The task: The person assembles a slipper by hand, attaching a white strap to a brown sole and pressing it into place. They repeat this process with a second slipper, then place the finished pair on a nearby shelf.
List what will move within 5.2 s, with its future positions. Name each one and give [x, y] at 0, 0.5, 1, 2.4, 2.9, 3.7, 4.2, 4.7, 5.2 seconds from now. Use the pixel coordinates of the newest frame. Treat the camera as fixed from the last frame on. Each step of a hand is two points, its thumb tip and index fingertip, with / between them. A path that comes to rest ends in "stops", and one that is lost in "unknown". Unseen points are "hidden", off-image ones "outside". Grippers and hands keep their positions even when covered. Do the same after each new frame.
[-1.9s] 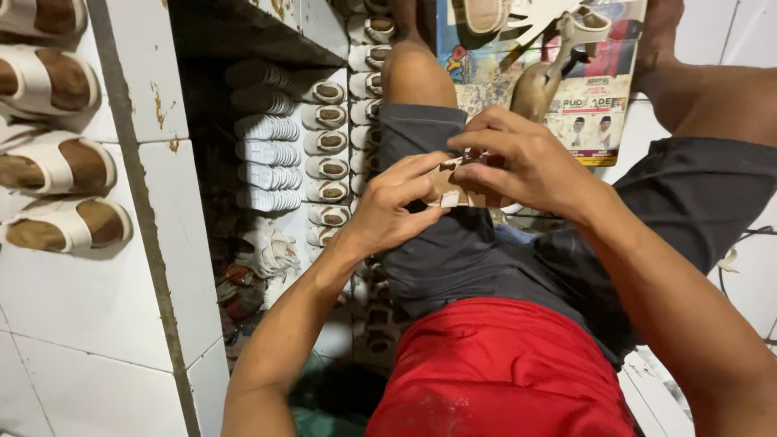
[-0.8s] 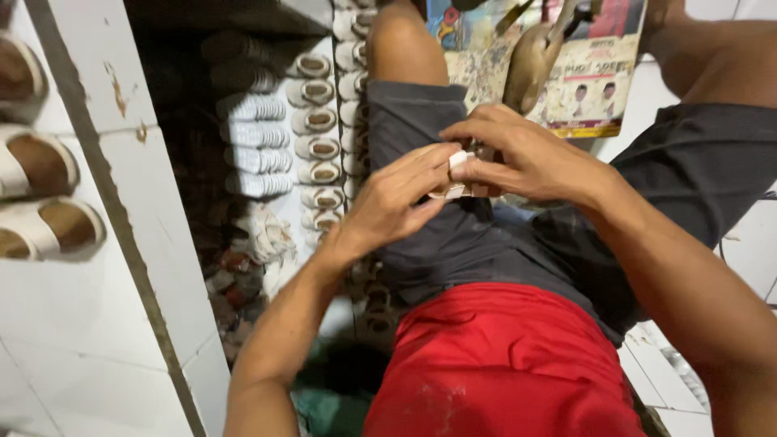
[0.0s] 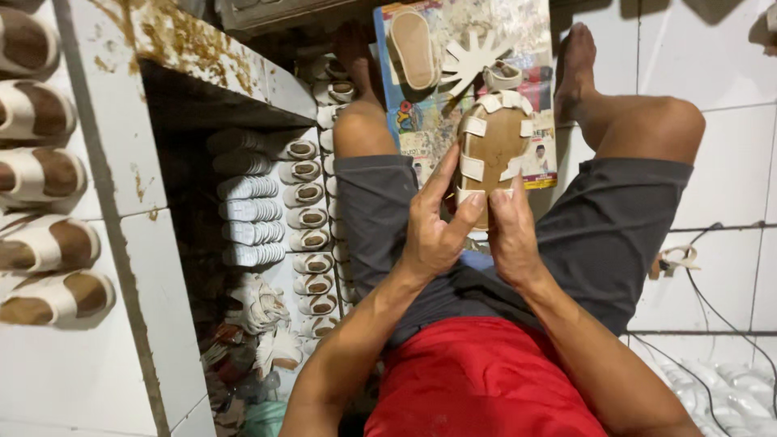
white strapped sandal on a last: [494, 158] [437, 169] [433, 175] [474, 323] [484, 358] [312, 300] [181, 336] [94, 322] [66, 352]
left hand: [475, 194]/[454, 141] [392, 139]/[452, 128] [391, 145]/[447, 138] [467, 323]/[453, 268] [469, 366]/[469, 327] [255, 349]/[269, 263] [171, 381]/[108, 336] [49, 346]/[34, 349] [371, 80]/[353, 57]
right hand: [495, 191]/[491, 150] [525, 195]/[516, 162] [479, 221]/[481, 194] [490, 320]/[489, 273] [509, 365]/[500, 326] [372, 249]/[353, 223] [424, 227]/[417, 217] [454, 188]/[451, 179] [444, 170]/[482, 120]

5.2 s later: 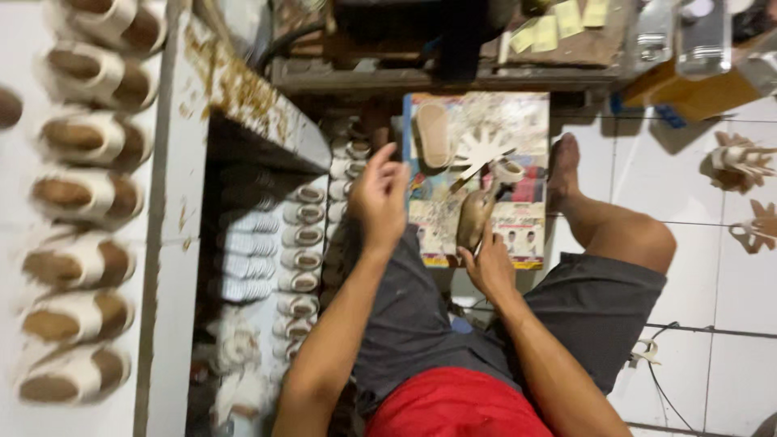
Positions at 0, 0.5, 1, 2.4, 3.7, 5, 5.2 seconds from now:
wooden shoe last: [475, 220] [477, 218] [471, 244] [495, 241] [513, 239] [469, 265] [488, 270]
tan insole with white edge: [433, 134] [435, 129] [403, 129] [479, 198] [501, 188] hidden hidden
white star-shaped strap upper: [488, 155] [488, 155] [488, 155] [488, 155] [488, 155] [450, 241] [463, 222]
left hand: [406, 161]/[393, 140] [452, 125]/[421, 106] [413, 109]/[423, 108] [518, 292]/[473, 203] [548, 313]/[509, 196] [463, 263]/[466, 245] [479, 280]/[484, 258]
right hand: [449, 240]/[486, 204] [455, 231]/[496, 191] [479, 247]/[478, 263] [498, 279]/[529, 253] [519, 285]/[552, 261] [487, 295]/[499, 293] [491, 291]/[511, 299]

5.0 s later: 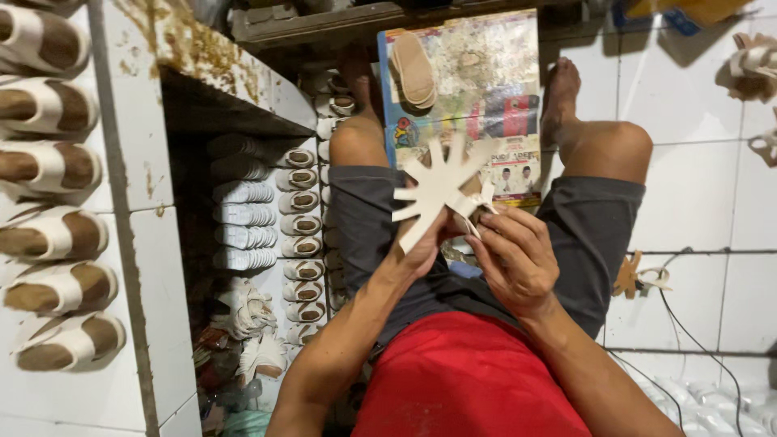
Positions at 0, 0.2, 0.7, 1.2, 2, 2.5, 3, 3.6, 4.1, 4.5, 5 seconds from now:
wooden shoe last: [461, 209] [477, 209] [470, 234] [474, 263] [468, 348] [461, 337] [457, 338] [462, 343] [458, 348] [461, 346] [427, 209]
white star-shaped strap upper: [443, 188] [453, 165] [464, 196] [478, 227] [476, 347] [468, 334] [464, 335] [473, 344] [474, 347] [472, 347] [408, 160]
left hand: [451, 205]/[454, 187] [462, 218]/[468, 195] [482, 247]/[476, 195] [485, 288]/[486, 219] [474, 425]/[462, 303] [471, 403]/[454, 293] [470, 395]/[458, 298] [468, 407]/[461, 303] [470, 410]/[466, 312] [468, 405]/[470, 314] [426, 205]/[392, 158]
right hand: [470, 231]/[480, 227] [475, 228]/[493, 232] [512, 217]/[567, 178] [498, 232]/[492, 225] [491, 359]/[490, 344] [480, 351]/[483, 346] [469, 346]/[463, 322] [517, 293]/[465, 274] [500, 308]/[451, 307] [504, 305]/[440, 299] [444, 262]/[466, 219]

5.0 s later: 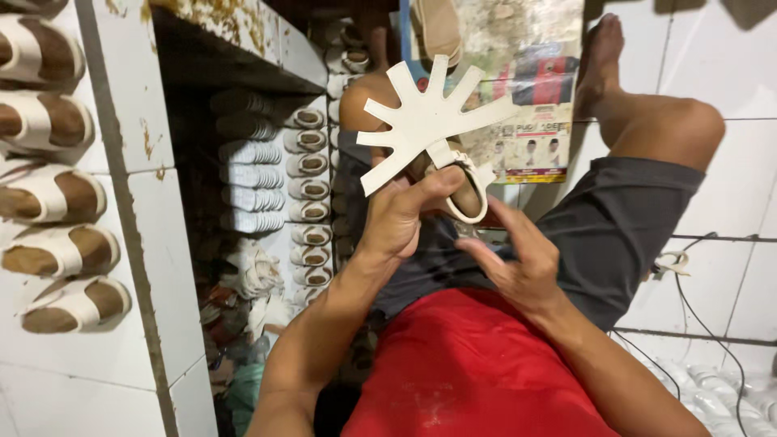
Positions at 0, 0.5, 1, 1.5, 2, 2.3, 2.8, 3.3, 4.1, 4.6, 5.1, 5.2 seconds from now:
wooden shoe last: [449, 182] [465, 181] [462, 214] [477, 296] [479, 327] [474, 323] [477, 329] stops
white star-shaped strap upper: [427, 125] [445, 132] [457, 158] [486, 277] [486, 318] [479, 312] [485, 304] [479, 306] stops
left hand: [450, 179]/[413, 122] [470, 186]/[423, 122] [481, 223]/[458, 162] [482, 349]/[499, 279] [486, 394]/[476, 282] [486, 386]/[478, 277] [471, 322]/[469, 288] [480, 344]/[468, 290] [476, 332]/[467, 286] [474, 326]/[466, 289] [475, 324]/[468, 286] [476, 325]/[470, 292]
right hand: [463, 239]/[491, 195] [468, 220]/[493, 183] [544, 215]/[560, 184] [501, 290]/[509, 288] [496, 331]/[518, 287] [485, 330]/[484, 304] [492, 325]/[483, 294] [488, 329]/[481, 309] [490, 331]/[478, 302] stops

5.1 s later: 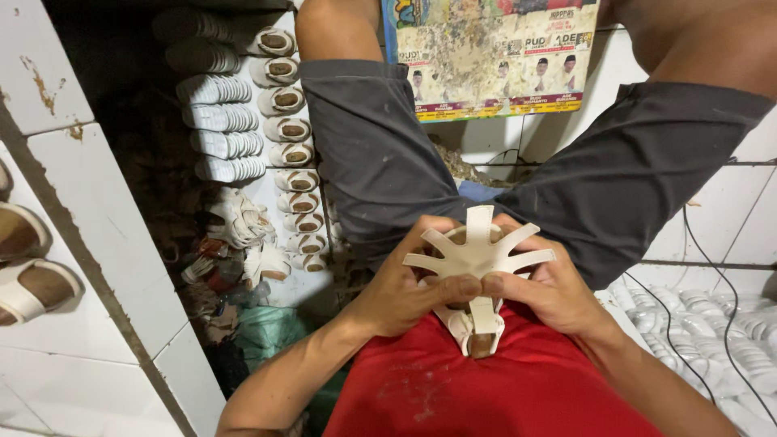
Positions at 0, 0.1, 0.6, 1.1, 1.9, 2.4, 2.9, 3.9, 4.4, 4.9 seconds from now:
wooden shoe last: [475, 289] [475, 289] [475, 290] [475, 289] [442, 304] [442, 304] [437, 320] [493, 301] [524, 296] [495, 261]
tan insole with white edge: [463, 231] [463, 231] [464, 232] [452, 237] [434, 244] [435, 244] [431, 267] [503, 246] [543, 235] [539, 236]
white star-shaped strap upper: [477, 262] [476, 261] [478, 263] [478, 262] [429, 284] [429, 284] [421, 307] [505, 278] [546, 276] [504, 231]
left hand: [471, 284]/[464, 238] [472, 284]/[465, 245] [469, 286]/[464, 241] [472, 289]/[467, 243] [418, 300]/[407, 242] [409, 296]/[398, 244] [407, 331]/[405, 263] [492, 305]/[514, 251] [485, 264]/[489, 263] [454, 229]/[469, 223]
right hand: [490, 280]/[474, 246] [491, 281]/[475, 246] [494, 283]/[475, 247] [491, 284]/[471, 245] [467, 283]/[461, 282] [478, 271]/[471, 281] [460, 287]/[452, 292] [516, 294]/[503, 251] [570, 290]/[553, 247] [522, 245]/[510, 199]

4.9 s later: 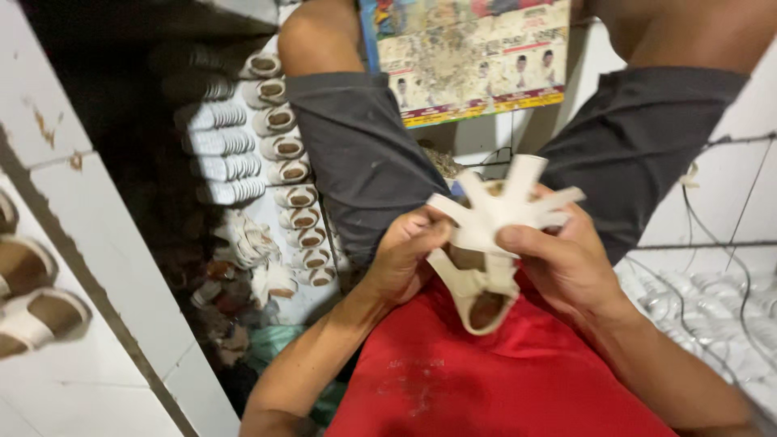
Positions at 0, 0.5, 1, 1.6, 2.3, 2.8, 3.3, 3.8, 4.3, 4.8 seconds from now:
wooden shoe last: [486, 255] [507, 285] [521, 297] [483, 287] [478, 306] [479, 306] [479, 306] [493, 324] [492, 357] [460, 301]
tan insole with white edge: [526, 226] [523, 228] [537, 244] [475, 225] [470, 251] [467, 259] [463, 262] [459, 259] [456, 256] [452, 253]
white star-shaped strap upper: [492, 225] [527, 264] [536, 283] [486, 267] [494, 283] [491, 289] [491, 292] [502, 329] [505, 366] [461, 289]
left hand: [444, 226]/[459, 220] [467, 255]/[476, 257] [482, 263]/[496, 257] [465, 296]/[453, 205] [481, 290]/[478, 249] [476, 303]/[475, 254] [478, 301]/[477, 255] [494, 350]/[487, 304] [487, 393]/[486, 340] [447, 293]/[445, 246]
right hand: [508, 235]/[495, 193] [541, 271]/[522, 220] [569, 296]/[542, 247] [492, 294]/[502, 192] [501, 226]/[504, 234] [492, 235]/[491, 241] [516, 258]/[503, 242] [529, 324]/[516, 298] [529, 368]/[511, 335] [543, 258]/[492, 229]

